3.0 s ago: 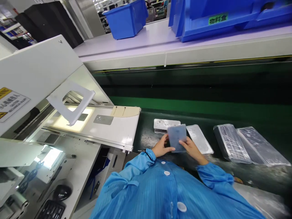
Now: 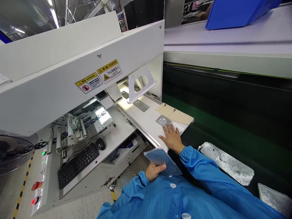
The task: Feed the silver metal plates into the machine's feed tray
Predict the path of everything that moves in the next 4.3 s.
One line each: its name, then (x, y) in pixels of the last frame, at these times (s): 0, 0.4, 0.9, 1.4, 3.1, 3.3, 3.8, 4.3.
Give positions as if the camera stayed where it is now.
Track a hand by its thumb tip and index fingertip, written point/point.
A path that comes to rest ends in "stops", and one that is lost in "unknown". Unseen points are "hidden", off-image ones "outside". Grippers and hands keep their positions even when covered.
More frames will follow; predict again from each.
stack of silver metal plates: (163, 161) (177, 156) (200, 170) (206, 172) (203, 169) (206, 172) (208, 178) (220, 187)
clear plastic bag: (163, 161) (177, 156) (200, 171) (206, 172) outside outside outside outside
left hand: (166, 165)/(169, 161) (180, 162)/(181, 156) (204, 178)/(208, 172) (205, 177)/(208, 169) (208, 175)/(205, 172) (210, 178)/(205, 173) (215, 186)/(207, 179) (231, 198)/(219, 187)
right hand: (159, 135)/(163, 127) (183, 149)/(178, 144) (212, 177)/(205, 171) (220, 175)/(211, 170) outside outside outside outside

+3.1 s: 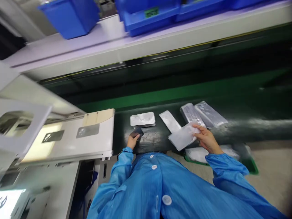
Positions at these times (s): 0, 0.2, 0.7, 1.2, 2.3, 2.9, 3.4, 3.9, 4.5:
stack of silver metal plates: (137, 133) (139, 133) (141, 136) (143, 137) (113, 135) (96, 149) (93, 164) (91, 163) (93, 161)
clear plastic bag: (184, 136) (205, 151) (205, 155) (201, 154) hidden hidden hidden hidden hidden
silver metal plate: hidden hidden hidden hidden hidden hidden (98, 135) (94, 143) (95, 142)
left hand: (140, 134)/(139, 134) (142, 135)/(140, 134) (145, 137)/(142, 136) (148, 137)/(144, 136) (93, 151)/(89, 146) (93, 149)/(94, 141) (88, 161)/(96, 154) (86, 162)/(94, 153) (90, 157)/(95, 151)
right hand: (193, 131)/(193, 126) (212, 151)/(213, 148) (209, 153)/(211, 150) (197, 149)/(199, 149) (120, 127)/(123, 128) (107, 142)/(112, 143) (107, 132)/(113, 132) (104, 138)/(111, 138) (105, 136)/(111, 135)

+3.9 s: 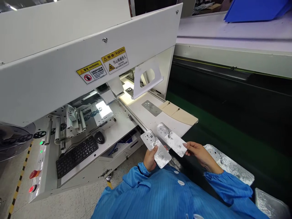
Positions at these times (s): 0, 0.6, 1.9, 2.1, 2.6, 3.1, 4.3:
stack of silver metal plates: (156, 148) (157, 147) (155, 149) (155, 149) (154, 148) (159, 151) (189, 160)
silver metal plate: (172, 139) (172, 138) (173, 124) (172, 123) (172, 123) (171, 121) (171, 121)
left hand: (157, 145)/(161, 143) (160, 144)/(161, 141) (159, 146)/(160, 144) (158, 146)/(159, 144) (158, 146)/(160, 144) (157, 147)/(168, 148) (187, 156)/(188, 155)
right hand: (183, 144)/(184, 149) (184, 142)/(183, 144) (163, 136)/(165, 127) (163, 136)/(165, 126) (163, 135)/(165, 126) (174, 142)/(169, 140) (216, 172)/(213, 173)

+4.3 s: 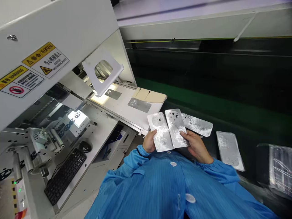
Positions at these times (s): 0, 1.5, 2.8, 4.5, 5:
stack of silver metal plates: (161, 132) (163, 133) (148, 139) (138, 139) (140, 139)
left hand: (157, 129)/(160, 128) (160, 130)/(164, 126) (139, 131)/(138, 121) (139, 134)/(141, 131) (141, 135)/(143, 132)
right hand: (180, 132)/(180, 134) (164, 138)/(163, 132) (158, 141)/(154, 140) (163, 116)/(167, 119) (164, 115)/(167, 118)

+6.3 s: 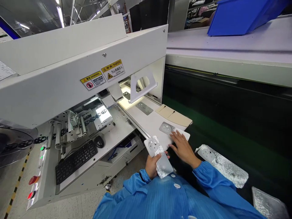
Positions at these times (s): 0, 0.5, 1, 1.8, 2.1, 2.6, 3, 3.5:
stack of silver metal plates: (159, 156) (156, 157) (155, 156) (160, 156) (169, 155) (183, 158) (186, 161) (208, 157)
silver metal plate: (174, 131) (169, 127) (168, 126) (166, 123) stops
left hand: (162, 153)/(165, 152) (160, 152)/(162, 152) (159, 152)/(161, 151) (157, 151)/(165, 152) (169, 153)/(176, 151) (186, 162)/(191, 158) (194, 167)/(197, 159) (193, 171)/(184, 150)
right hand: (170, 144)/(169, 136) (161, 140)/(163, 132) (159, 137)/(162, 129) (171, 149)/(167, 148) (179, 163)/(180, 156) (181, 173)/(185, 161) (186, 176)/(190, 164) (213, 173)/(214, 162)

